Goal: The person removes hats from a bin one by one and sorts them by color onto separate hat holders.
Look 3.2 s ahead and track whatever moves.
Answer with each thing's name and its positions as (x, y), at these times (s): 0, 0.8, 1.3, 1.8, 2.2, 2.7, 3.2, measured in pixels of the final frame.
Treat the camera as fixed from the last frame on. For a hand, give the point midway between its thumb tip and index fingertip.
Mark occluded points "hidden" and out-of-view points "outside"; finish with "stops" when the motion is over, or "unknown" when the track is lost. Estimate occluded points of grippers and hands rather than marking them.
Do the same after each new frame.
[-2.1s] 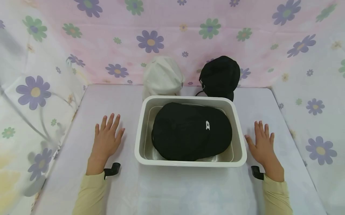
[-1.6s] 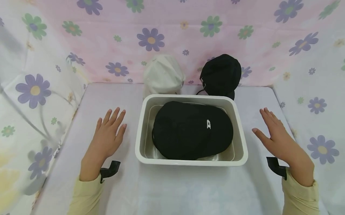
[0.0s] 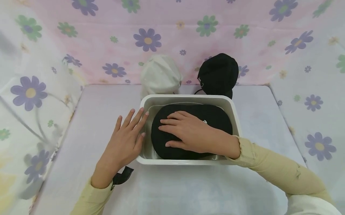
black cap with small white logo: (189, 131) (189, 131) (189, 129) (192, 126) (190, 126) (195, 113) hidden
right hand: (160, 137) (166, 132) (174, 129) (188, 115) (194, 108) (205, 90) unknown

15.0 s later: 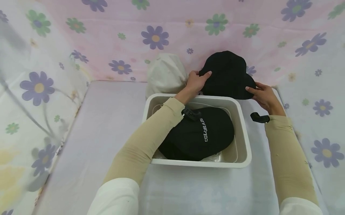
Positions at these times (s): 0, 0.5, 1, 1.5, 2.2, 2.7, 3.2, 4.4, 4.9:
left hand: (201, 72) (202, 72) (204, 74) (203, 76) (199, 78) (157, 104) unknown
right hand: (245, 84) (243, 84) (243, 85) (249, 84) (236, 89) (197, 118) (166, 136) (174, 137) (179, 132)

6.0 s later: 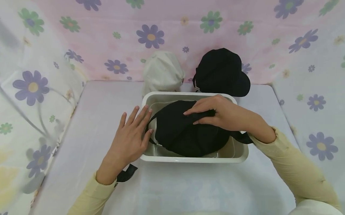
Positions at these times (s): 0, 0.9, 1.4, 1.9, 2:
black cap with COLORADO lettering: (191, 128) (197, 115) (231, 85) (250, 54) hidden
right hand: (188, 120) (206, 102) (252, 63) (272, 19) unknown

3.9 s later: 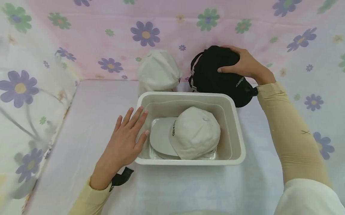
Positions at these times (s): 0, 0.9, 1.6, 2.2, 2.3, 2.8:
right hand: (216, 57) (241, 57) (250, 80) (246, 86) (245, 86) unknown

